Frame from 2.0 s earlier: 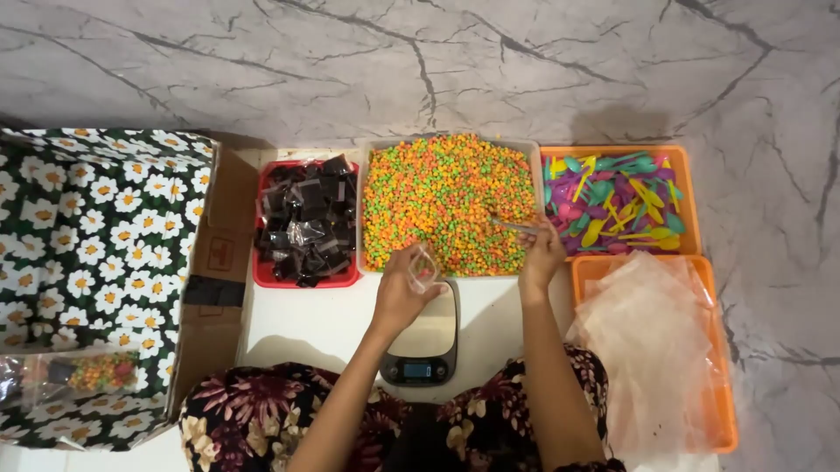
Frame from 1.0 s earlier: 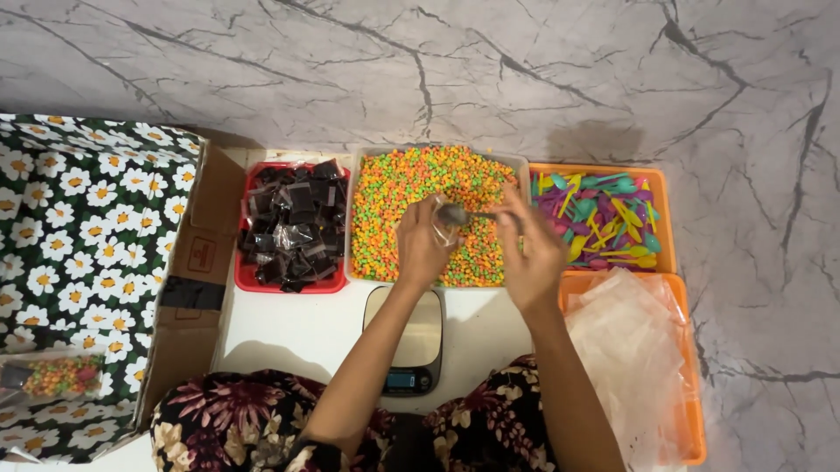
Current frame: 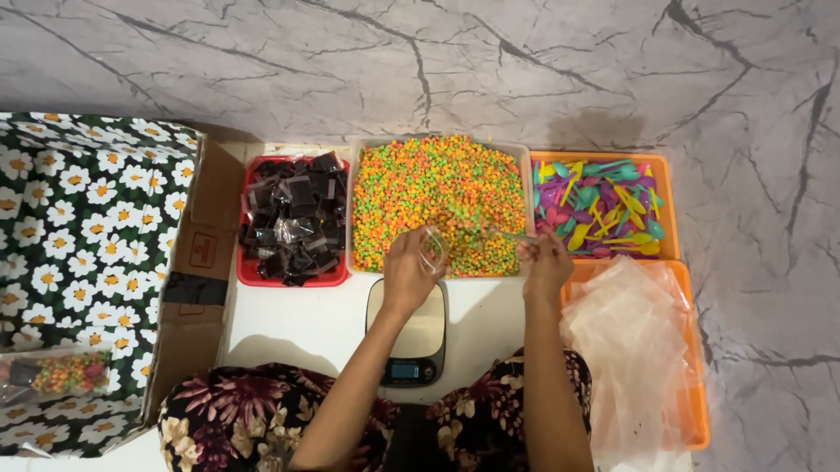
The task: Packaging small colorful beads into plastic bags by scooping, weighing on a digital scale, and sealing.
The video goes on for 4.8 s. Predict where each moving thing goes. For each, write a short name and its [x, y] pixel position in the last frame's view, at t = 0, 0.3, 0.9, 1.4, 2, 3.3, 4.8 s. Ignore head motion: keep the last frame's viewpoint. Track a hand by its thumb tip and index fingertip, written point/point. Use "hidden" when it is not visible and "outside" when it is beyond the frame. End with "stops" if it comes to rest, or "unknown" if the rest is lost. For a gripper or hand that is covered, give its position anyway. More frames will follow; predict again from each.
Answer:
clear plastic bag with pink spoon inside: [432, 250] [436, 232] [428, 225] [415, 232] [444, 214] [418, 241] [399, 301]
metal spoon: [512, 236] [508, 217] [533, 219] [513, 236] [493, 211] [513, 244] [491, 243]
left hand: [451, 271]/[431, 229] [450, 253]/[430, 209] [459, 245]/[430, 201] [442, 251]/[415, 206] [462, 235]/[439, 191] [413, 224]/[418, 190] [357, 285]/[351, 261]
right hand: [544, 236]/[548, 229] [556, 210]/[562, 197] [577, 221]/[583, 202] [542, 234]/[545, 224] [545, 198]/[551, 179] [537, 248]/[541, 234] [426, 301]/[429, 293]

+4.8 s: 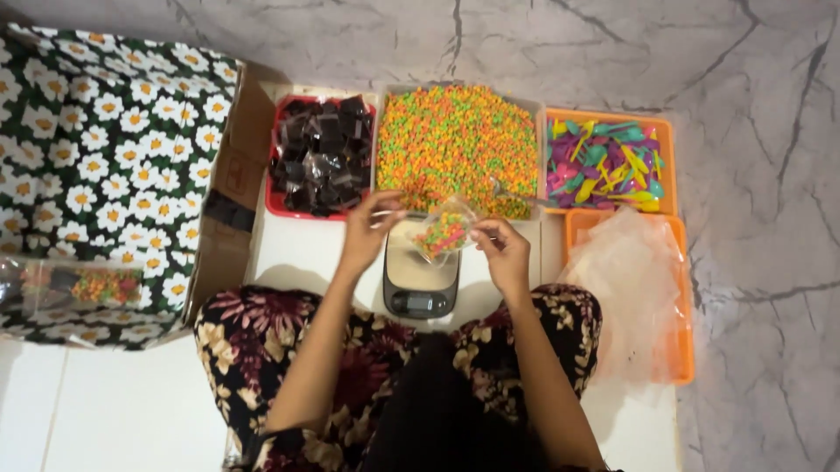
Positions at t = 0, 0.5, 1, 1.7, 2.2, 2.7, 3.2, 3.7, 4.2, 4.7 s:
clear plastic bag with pink spoon inside: [445, 232] [424, 260] [424, 260] [424, 260] [424, 260] [421, 254] [363, 224] [323, 196] [327, 204] [348, 220]
small dark sachet: hidden hidden hidden hidden hidden hidden hidden hidden [285, 194] [335, 208]
left hand: [406, 213]/[402, 191] [330, 272]/[323, 256] [331, 272]/[336, 275] [326, 270]/[330, 282] [330, 269]/[331, 282] [335, 268]/[334, 260] [297, 206]/[295, 197] [300, 198]/[288, 196] [286, 188]/[283, 186] [327, 207]/[325, 200]
right hand: [471, 232]/[474, 225] [466, 255]/[468, 247] [468, 259]/[477, 248] [476, 257]/[484, 246] [464, 261]/[472, 253] [448, 257]/[450, 250] [381, 224]/[382, 218] [333, 197]/[332, 189] [335, 204]/[331, 196] [360, 233]/[363, 227]

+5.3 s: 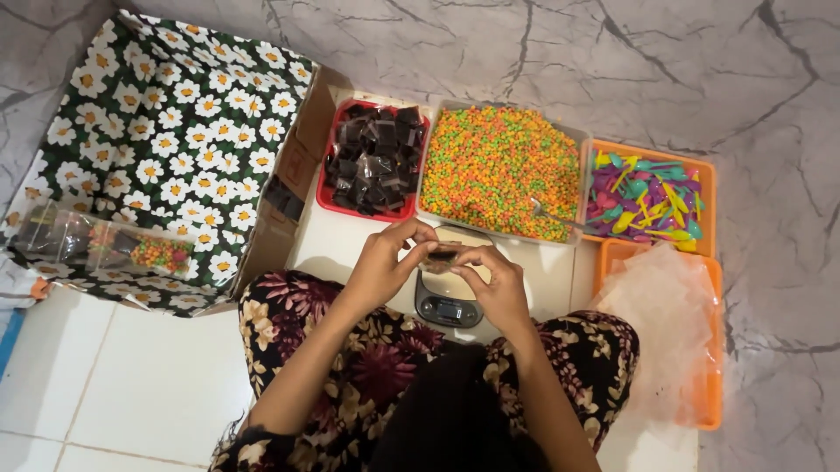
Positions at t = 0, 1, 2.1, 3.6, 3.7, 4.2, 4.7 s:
clear plastic bag with pink spoon inside: [442, 258] [445, 279] [447, 293] [459, 312] [459, 312] [461, 299] [421, 283]
small dark sachet: [444, 253] hidden hidden [461, 303] [460, 303] [458, 291] [428, 270]
left hand: [434, 248]/[436, 241] [445, 273]/[429, 250] [453, 291]/[456, 279] [458, 300]/[456, 291] [455, 300]/[455, 290] [450, 289]/[449, 278] [415, 273]/[412, 256]
right hand: [453, 268]/[458, 267] [449, 281]/[449, 287] [462, 284]/[467, 286] [463, 295]/[483, 282] [462, 296]/[482, 283] [470, 291]/[491, 274] [508, 274]/[523, 258]

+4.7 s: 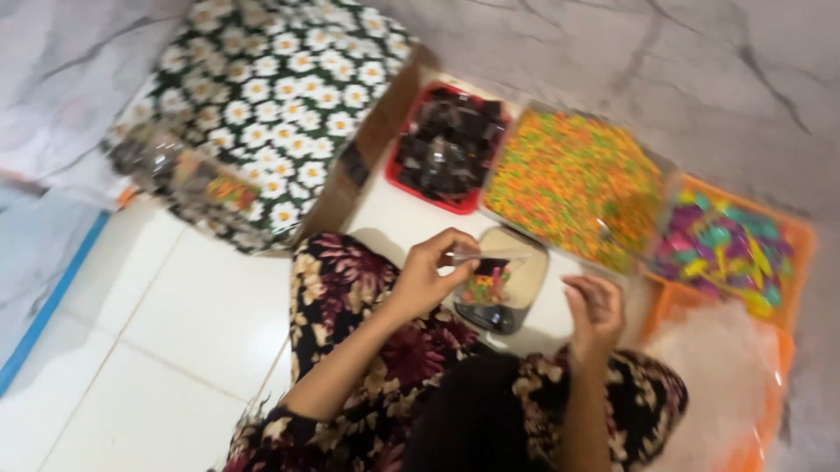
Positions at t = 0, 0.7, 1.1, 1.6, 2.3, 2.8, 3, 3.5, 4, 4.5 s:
clear plastic bag with pink spoon inside: [487, 278] [271, 181] [216, 191] [223, 193] [221, 200] [202, 201] [208, 200] [217, 196] stops
small dark sachet: [491, 266] [263, 174] [209, 184] [205, 190] [218, 192] [197, 196] [202, 196] hidden hidden hidden
left hand: [478, 266]/[478, 248] [241, 182]/[244, 167] [198, 192]/[194, 182] [186, 194]/[179, 180] [245, 225]/[253, 209] [242, 222]/[251, 183] [265, 217]/[259, 186] [300, 209]/[269, 171] [438, 287]/[443, 255] [440, 308]/[447, 285]
right hand: [570, 289]/[590, 276] [556, 286]/[562, 280] [551, 287]/[556, 281] [549, 286]/[554, 280] [548, 287]/[551, 280] [547, 289]/[550, 281] [546, 290]/[550, 283] [546, 293]/[550, 282] [600, 314]/[606, 302] [769, 451]/[793, 451]

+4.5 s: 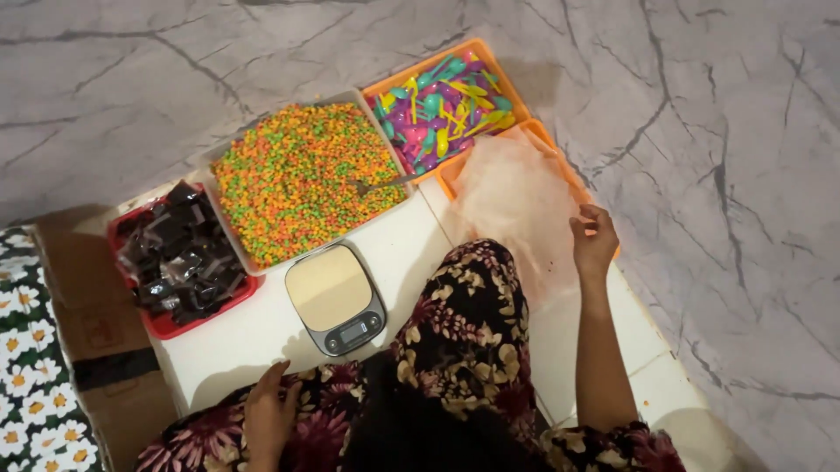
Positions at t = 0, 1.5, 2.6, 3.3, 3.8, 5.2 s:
clear plastic zip bag: hidden [437, 277] [346, 352] [366, 336] [384, 275] [394, 229]
left hand: [296, 388]/[284, 365] [411, 323]/[412, 285] [364, 343]/[329, 309] [391, 369]/[395, 305] [410, 288]/[390, 253] [419, 248]/[392, 214]
right hand: [574, 222]/[583, 207] [475, 244]/[475, 219] [340, 338]/[339, 337] [380, 344]/[399, 333] [444, 196]/[439, 182] [442, 142]/[451, 112]

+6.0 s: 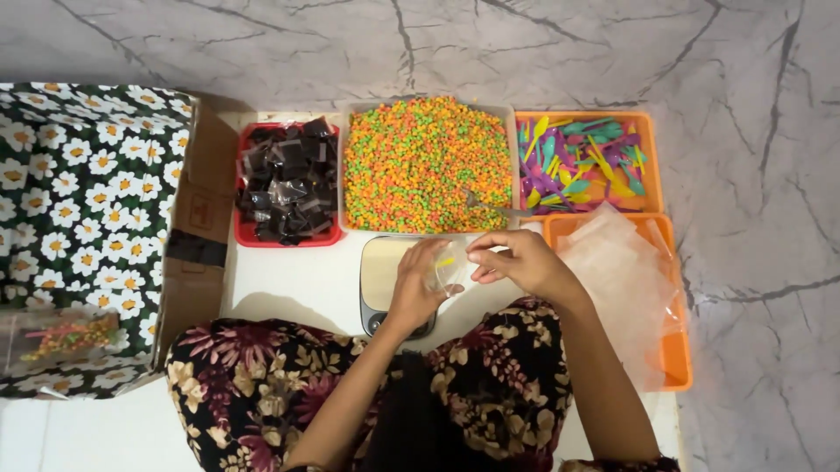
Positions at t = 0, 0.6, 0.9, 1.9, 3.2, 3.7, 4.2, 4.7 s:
metal spoon: [496, 207] [494, 214] [488, 220] [467, 171] [474, 172] [481, 154] [488, 193] [468, 171]
clear plastic zip bag: [449, 266] [420, 261] [407, 248] [417, 192] [419, 190] [421, 183] [415, 189] [425, 186]
small yellow plastic spoon: [448, 262] [423, 257] [408, 247] [415, 199] [415, 195] [420, 183] [415, 192] [421, 194]
left hand: [466, 293]/[450, 243] [440, 279]/[424, 236] [422, 265]/[406, 221] [428, 218]/[407, 177] [430, 216]/[406, 172] [438, 205]/[412, 158] [427, 210]/[407, 169] [427, 206]/[415, 162]
right hand: [476, 257]/[471, 253] [510, 223]/[514, 212] [510, 229]/[511, 220] [501, 155]/[504, 134] [511, 158]/[514, 144] [507, 163]/[509, 144] [515, 190]/[512, 180] [497, 164]/[498, 152]

